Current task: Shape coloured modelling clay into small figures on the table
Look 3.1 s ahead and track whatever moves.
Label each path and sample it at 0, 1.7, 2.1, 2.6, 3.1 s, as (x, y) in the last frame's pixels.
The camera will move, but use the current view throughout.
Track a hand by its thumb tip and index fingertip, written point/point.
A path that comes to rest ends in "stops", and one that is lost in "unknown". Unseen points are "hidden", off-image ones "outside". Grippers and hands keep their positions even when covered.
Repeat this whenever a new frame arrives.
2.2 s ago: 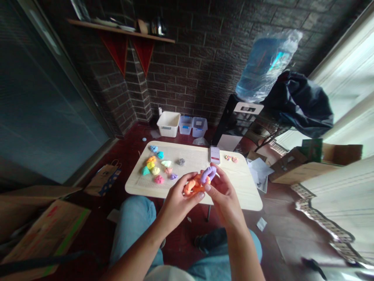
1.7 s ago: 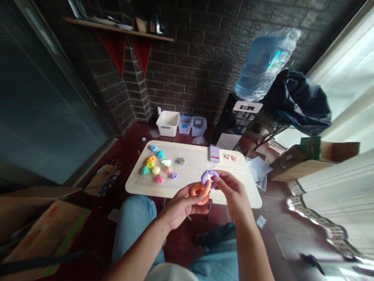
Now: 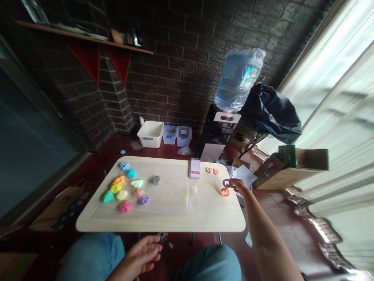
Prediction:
linked orange and purple clay rings: (226, 188) (222, 181) stops
left hand: (161, 244)/(160, 240) (160, 228)/(160, 230) (148, 220)/(149, 217) (150, 208)/(149, 200) (149, 200)/(150, 195)
right hand: (227, 179)/(228, 179) (238, 168)/(238, 168) (218, 224)/(215, 224) (215, 239)/(211, 238) unknown

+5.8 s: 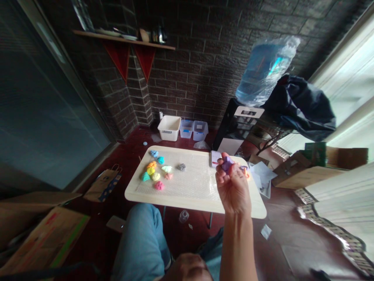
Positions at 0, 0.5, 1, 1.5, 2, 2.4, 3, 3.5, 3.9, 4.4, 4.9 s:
purple clay lump: (227, 165) (221, 174) (196, 186) (188, 180) (194, 183) (199, 186) (202, 193) (203, 195) (199, 191) (193, 191) (194, 195)
right hand: (233, 163)/(226, 157) (218, 169)/(213, 167) (196, 183)/(198, 167) (200, 186)/(200, 170) (202, 183)/(199, 172) (208, 182)/(189, 177) (200, 189)/(196, 196) (202, 192)/(197, 205) (201, 193)/(200, 176) (202, 194)/(198, 179) (197, 189)/(196, 180)

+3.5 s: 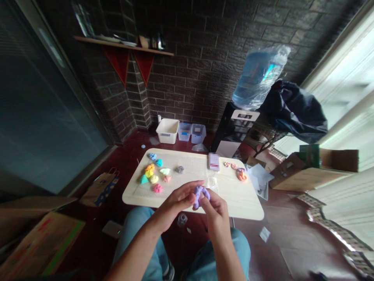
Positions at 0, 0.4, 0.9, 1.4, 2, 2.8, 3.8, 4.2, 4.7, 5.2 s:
purple clay lump: (200, 195) (196, 192) (190, 191) (191, 196) (196, 193) (198, 194) (196, 196) (191, 194) (191, 194) (194, 193)
left hand: (195, 194)/(203, 183) (194, 193)/(200, 184) (196, 193)/(200, 191) (196, 197)/(201, 188) (198, 197)/(201, 184) (195, 192)/(201, 183) (194, 193)/(202, 186) (193, 189)/(198, 185) (194, 193)/(201, 183) (200, 196)/(203, 181)
right hand: (199, 192)/(195, 205) (199, 193)/(197, 177) (199, 194)/(195, 180) (195, 190)/(194, 181) (200, 192)/(197, 182) (196, 195)/(196, 186) (195, 193)/(193, 193) (202, 194)/(191, 185) (201, 193)/(190, 190) (197, 194)/(191, 193)

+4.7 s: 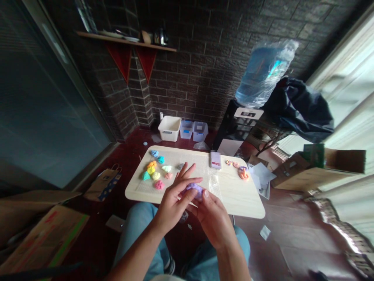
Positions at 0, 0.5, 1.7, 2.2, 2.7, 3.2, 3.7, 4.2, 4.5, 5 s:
left hand: (197, 190)/(203, 180) (202, 192)/(205, 178) (195, 186)/(200, 181) (198, 194)/(202, 182) (197, 196)/(202, 183) (189, 182)/(192, 175) (191, 185)/(194, 177) (191, 186)/(191, 182) stops
right hand: (203, 189)/(192, 187) (200, 191)/(194, 189) (200, 184)/(200, 177) (196, 185)/(189, 185) (194, 186)/(190, 186) (198, 185)/(195, 185) (197, 183)/(196, 189) (198, 184)/(197, 184) (198, 184)/(198, 189) (197, 186)/(197, 189)

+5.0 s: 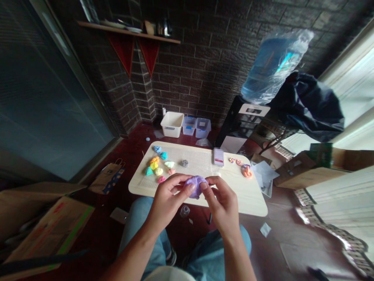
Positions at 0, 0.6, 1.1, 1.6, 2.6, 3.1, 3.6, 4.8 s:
left hand: (195, 185)/(195, 179) (195, 186)/(195, 177) (193, 185)/(193, 176) (197, 187)/(194, 183) (195, 187)/(196, 181) (199, 193)/(200, 185) (202, 193)/(204, 186) (188, 182)/(195, 186)
right hand: (203, 184)/(202, 187) (199, 186)/(199, 187) (199, 187)/(197, 189) (198, 185)/(197, 187) (204, 185)/(201, 188) (206, 184)/(204, 190) (201, 187)/(200, 192) (201, 191)/(203, 203)

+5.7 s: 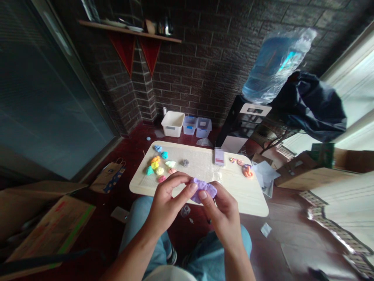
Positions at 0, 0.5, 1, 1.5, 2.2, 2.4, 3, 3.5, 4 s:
left hand: (195, 185)/(196, 184) (193, 184)/(194, 185) (192, 182)/(194, 184) (184, 178)/(193, 177) (197, 189)/(200, 188) (197, 189)/(198, 189) (195, 186)/(195, 187) stops
right hand: (200, 191)/(204, 205) (201, 192)/(203, 205) (200, 192)/(204, 206) (203, 192)/(206, 205) (201, 194)/(203, 205) (200, 194)/(203, 206) (216, 186)/(204, 202) (205, 188)/(199, 198) (210, 187)/(199, 195)

